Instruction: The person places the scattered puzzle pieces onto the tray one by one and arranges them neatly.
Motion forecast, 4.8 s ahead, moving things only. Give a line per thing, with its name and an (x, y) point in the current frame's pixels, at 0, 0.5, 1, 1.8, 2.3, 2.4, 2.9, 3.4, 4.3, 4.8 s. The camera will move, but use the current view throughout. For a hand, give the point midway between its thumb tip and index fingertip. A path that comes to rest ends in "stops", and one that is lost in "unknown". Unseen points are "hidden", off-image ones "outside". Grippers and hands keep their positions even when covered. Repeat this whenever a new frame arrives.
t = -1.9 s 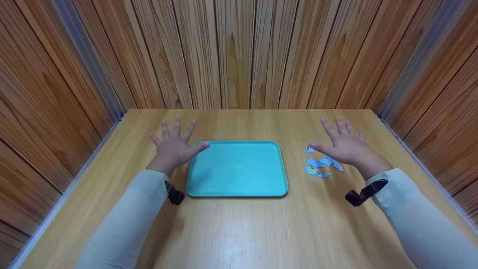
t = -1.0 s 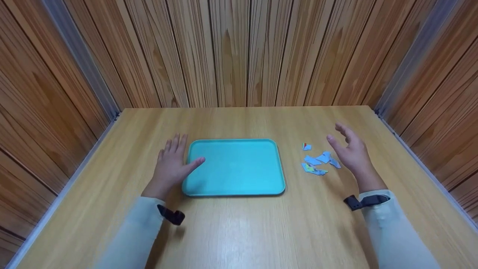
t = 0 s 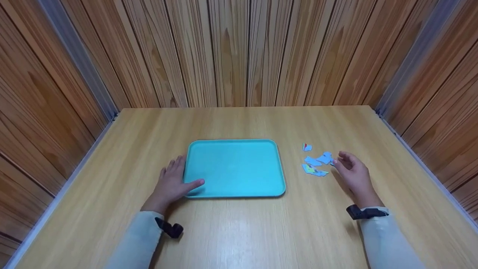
small light blue puzzle piece: (332, 163) (333, 163) (335, 163) (335, 163) (331, 162) (329, 163) (319, 162) (313, 160) (303, 161) (295, 164)
right hand: (342, 156) (340, 157) (336, 163) (334, 163) (331, 163) (329, 162) (319, 161) (313, 159) (304, 162) (296, 165)

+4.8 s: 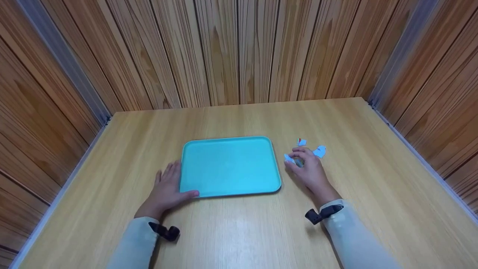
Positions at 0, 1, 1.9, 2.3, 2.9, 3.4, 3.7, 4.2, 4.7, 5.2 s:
small light blue puzzle piece: (289, 159) (271, 169) (262, 174) (261, 176) stops
right hand: (291, 160) (273, 169) (263, 175) (263, 177) (263, 177) (263, 178) (266, 170) (288, 146) (307, 137) (318, 137)

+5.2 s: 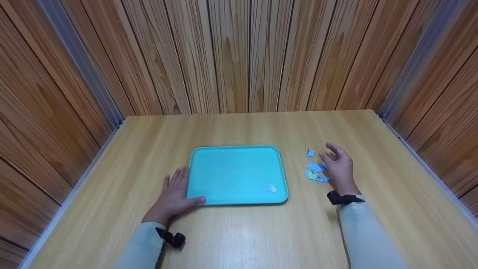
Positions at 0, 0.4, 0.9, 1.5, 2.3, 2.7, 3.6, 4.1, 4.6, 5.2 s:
blue puzzle piece with red edge: (310, 153) (310, 153) (310, 153) (310, 154) (312, 156) (310, 159) (294, 160) (279, 160) (268, 167) (261, 173)
right hand: (327, 149) (317, 148) (315, 152) (314, 155) (316, 156) (314, 160) (296, 161) (281, 160) (270, 168) (263, 175)

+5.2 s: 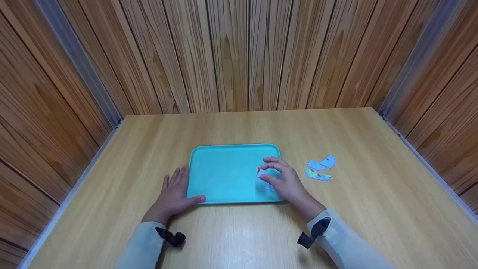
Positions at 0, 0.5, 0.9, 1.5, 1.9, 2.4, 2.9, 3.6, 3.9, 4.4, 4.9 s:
blue puzzle piece with red edge: (261, 172) (256, 177) (253, 179) (251, 182) (253, 185) stops
right hand: (263, 174) (258, 178) (255, 180) (254, 182) (255, 186) (259, 186) (262, 185) (286, 161) (305, 154) (321, 155) (316, 162)

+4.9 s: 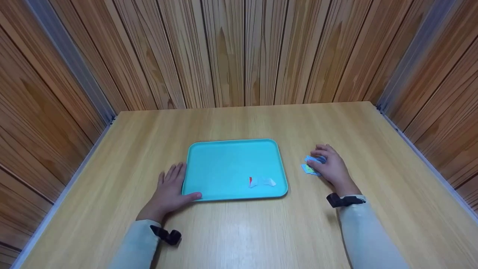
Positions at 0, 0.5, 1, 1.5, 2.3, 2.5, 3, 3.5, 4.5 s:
long plain blue puzzle piece: (311, 159) (312, 159) (310, 158) (306, 158) (293, 158) (293, 159) (293, 160) (291, 160) (285, 155)
right hand: (313, 158) (313, 159) (310, 158) (305, 157) (293, 158) (292, 160) (297, 161) (297, 161) (291, 157)

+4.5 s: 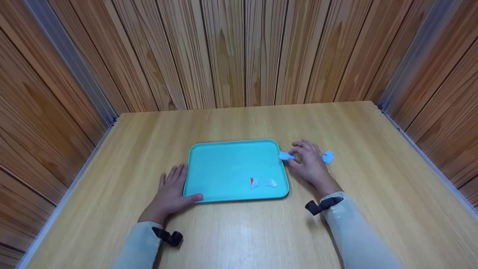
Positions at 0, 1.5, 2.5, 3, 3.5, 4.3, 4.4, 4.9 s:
long plain blue puzzle piece: (286, 156) (260, 166) (242, 176) (236, 180) stops
right hand: (292, 158) (265, 168) (248, 178) (241, 182) (237, 183) (238, 184) (238, 183) (254, 162)

